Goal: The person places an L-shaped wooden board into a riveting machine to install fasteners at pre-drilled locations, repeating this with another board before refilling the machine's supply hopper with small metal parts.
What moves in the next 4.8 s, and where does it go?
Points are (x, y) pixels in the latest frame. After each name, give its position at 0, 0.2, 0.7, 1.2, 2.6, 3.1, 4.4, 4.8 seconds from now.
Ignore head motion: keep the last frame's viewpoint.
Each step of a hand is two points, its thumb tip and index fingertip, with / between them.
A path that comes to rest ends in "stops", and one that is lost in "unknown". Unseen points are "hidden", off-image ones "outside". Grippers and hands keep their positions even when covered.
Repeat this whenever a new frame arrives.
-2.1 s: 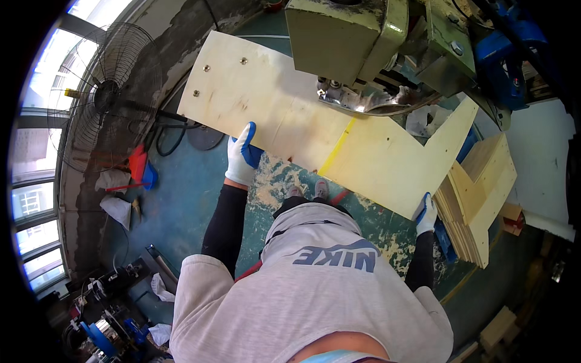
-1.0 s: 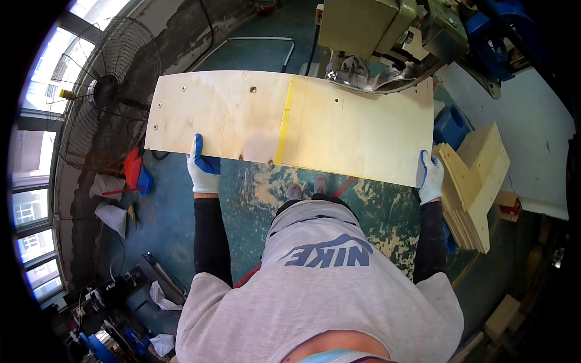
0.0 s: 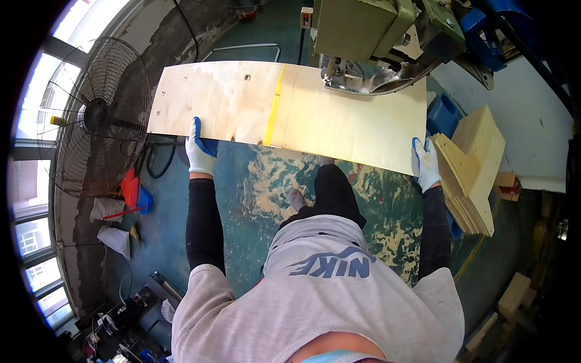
L-shaped plywood board with yellow stripe: (309, 112) (313, 112) (308, 127) (277, 189) (249, 165) (251, 161) (214, 216) (211, 213)
left hand: (198, 120)/(202, 112) (240, 135)/(249, 128) (282, 154)/(278, 143) (236, 222)/(231, 210) (207, 192)/(209, 181) (228, 188)/(220, 179) (177, 228)/(170, 220) (174, 224)/(166, 217)
right hand: (416, 139)/(414, 138) (416, 137)/(415, 136) (416, 124)/(409, 123) (380, 140)/(376, 148) (350, 114)/(343, 113) (351, 112)/(345, 115) (318, 115)/(314, 114) (318, 116)/(314, 118)

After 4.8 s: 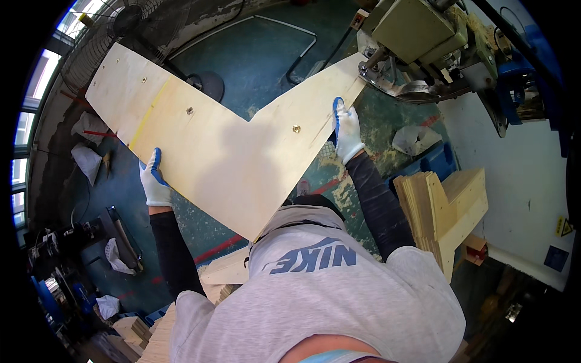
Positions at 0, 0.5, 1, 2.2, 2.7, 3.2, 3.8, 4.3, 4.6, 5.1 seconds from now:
L-shaped plywood board with yellow stripe: (198, 150) (198, 149) (197, 153) (480, 257) (487, 245) (475, 230) (468, 218) stops
L-shaped plywood board with tan stripe: (227, 270) (227, 270) (227, 270) (227, 270) (227, 270) (227, 270) (227, 270) (271, 284) (272, 279) (327, 259)
left hand: (155, 150)/(149, 142) (158, 150)/(150, 141) (154, 150)/(150, 142) (471, 238)/(471, 232) (449, 252)/(450, 242) (442, 242)/(444, 231) (412, 248)/(407, 244) (279, 281)/(269, 280) (262, 277)/(256, 279) (320, 256)/(310, 248)
right hand: (338, 100)/(332, 102) (335, 103)/(329, 108) (337, 100)/(332, 102) (468, 268)/(471, 267) (465, 257)/(467, 257) (452, 241)/(455, 244) (443, 231)/(444, 228) (345, 254)/(343, 250) (296, 263)/(296, 257) (357, 232)/(357, 223)

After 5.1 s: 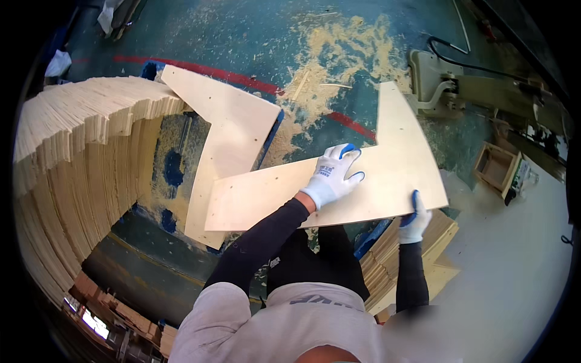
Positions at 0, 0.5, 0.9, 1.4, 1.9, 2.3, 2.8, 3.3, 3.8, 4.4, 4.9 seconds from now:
L-shaped plywood board with tan stripe: (350, 186) (530, 207) (541, 123) (548, 112) hidden hidden hidden hidden hidden hidden hidden
left hand: (356, 173)/(353, 151) (417, 163)/(401, 141) (445, 114)/(421, 72) (449, 83)/(446, 71) (496, 52)/(479, 44) (521, 63)/(514, 43) (535, 85)/(532, 69) (533, 84)/(532, 68) (529, 80)/(529, 66) (546, 79)/(542, 67) (542, 76)/(541, 67)
right hand: (416, 194)/(418, 186) (438, 190)/(441, 183) (423, 159)/(440, 140) (426, 192)/(415, 194) (466, 248)/(469, 232) (447, 282)/(451, 265) (436, 290)/(439, 271) (442, 291)/(444, 273) (444, 291)/(447, 270) (475, 266)/(478, 249) (499, 238)/(500, 224)

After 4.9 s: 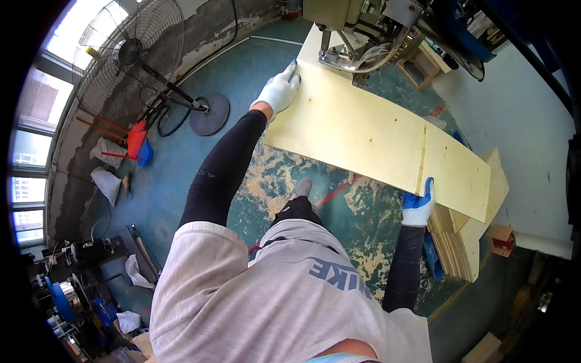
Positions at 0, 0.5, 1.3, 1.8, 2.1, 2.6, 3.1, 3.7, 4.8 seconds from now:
L-shaped plywood board with tan stripe: (372, 132) (371, 128) (318, 126) (304, 89) (306, 88) (304, 90) (304, 85) (257, 131) (254, 93)
left hand: (297, 76)/(292, 62) (296, 78)/(292, 65) (224, 118)/(222, 105) (217, 77)/(215, 67) (225, 73)/(220, 64) (223, 78)/(218, 66) (222, 71)/(222, 62) (168, 161)/(164, 152) (173, 105)/(171, 99)
right hand: (431, 176)/(424, 165) (430, 179)/(423, 168) (392, 165)/(384, 154) (376, 127)/(369, 118) (376, 123)/(370, 116) (373, 122)/(367, 116) (425, 140)/(415, 128) (390, 126)/(380, 119) (380, 105)/(376, 100)

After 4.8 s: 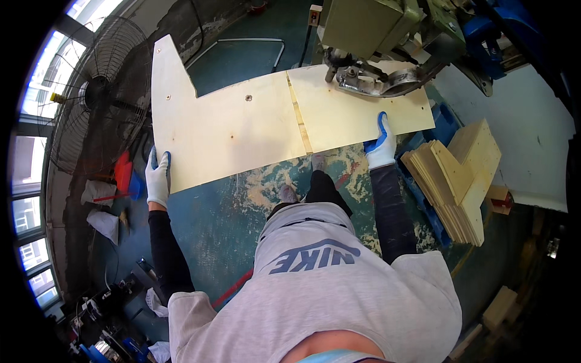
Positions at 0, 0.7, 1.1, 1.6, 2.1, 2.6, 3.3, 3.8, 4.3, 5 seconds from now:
L-shaped plywood board with tan stripe: (254, 124) (227, 206) (220, 195) (222, 192) (220, 192) (212, 227) (208, 229) (208, 218) (207, 221) (202, 217)
left hand: (164, 153)/(159, 144) (160, 256)/(153, 250) (159, 250)/(153, 244) (161, 246)/(155, 240) (155, 244)/(158, 243) (163, 278)/(166, 275) stops
right hand: (385, 114)/(378, 107) (383, 130)/(370, 121) (368, 109)/(363, 102) (368, 112)/(367, 105) (368, 113)/(366, 106) (362, 119)/(349, 114) (353, 109)/(344, 109) (349, 108)/(344, 107) (334, 124)/(327, 124) (316, 111)/(309, 117)

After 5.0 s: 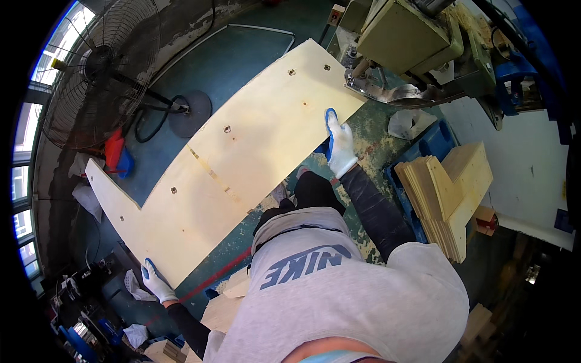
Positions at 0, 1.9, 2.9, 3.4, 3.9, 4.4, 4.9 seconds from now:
L-shaped plywood board with tan stripe: (195, 204) (448, 198) (447, 183) (448, 183) (448, 183) hidden hidden
L-shaped plywood board: (230, 293) (230, 293) (230, 293) (230, 293) (230, 293) (292, 280) (335, 262)
left hand: (147, 262)/(149, 257) (447, 184)/(444, 170) (456, 179)/(453, 164) (458, 191)/(455, 180) (381, 252)/(372, 250) (283, 287)/(274, 291) (320, 260)/(309, 257)
right hand: (329, 114)/(321, 119) (463, 213)/(462, 207) (465, 213)/(466, 217) (471, 212)/(471, 212) (432, 217)/(430, 215) (332, 262)/(329, 258) (340, 253)/(339, 248)

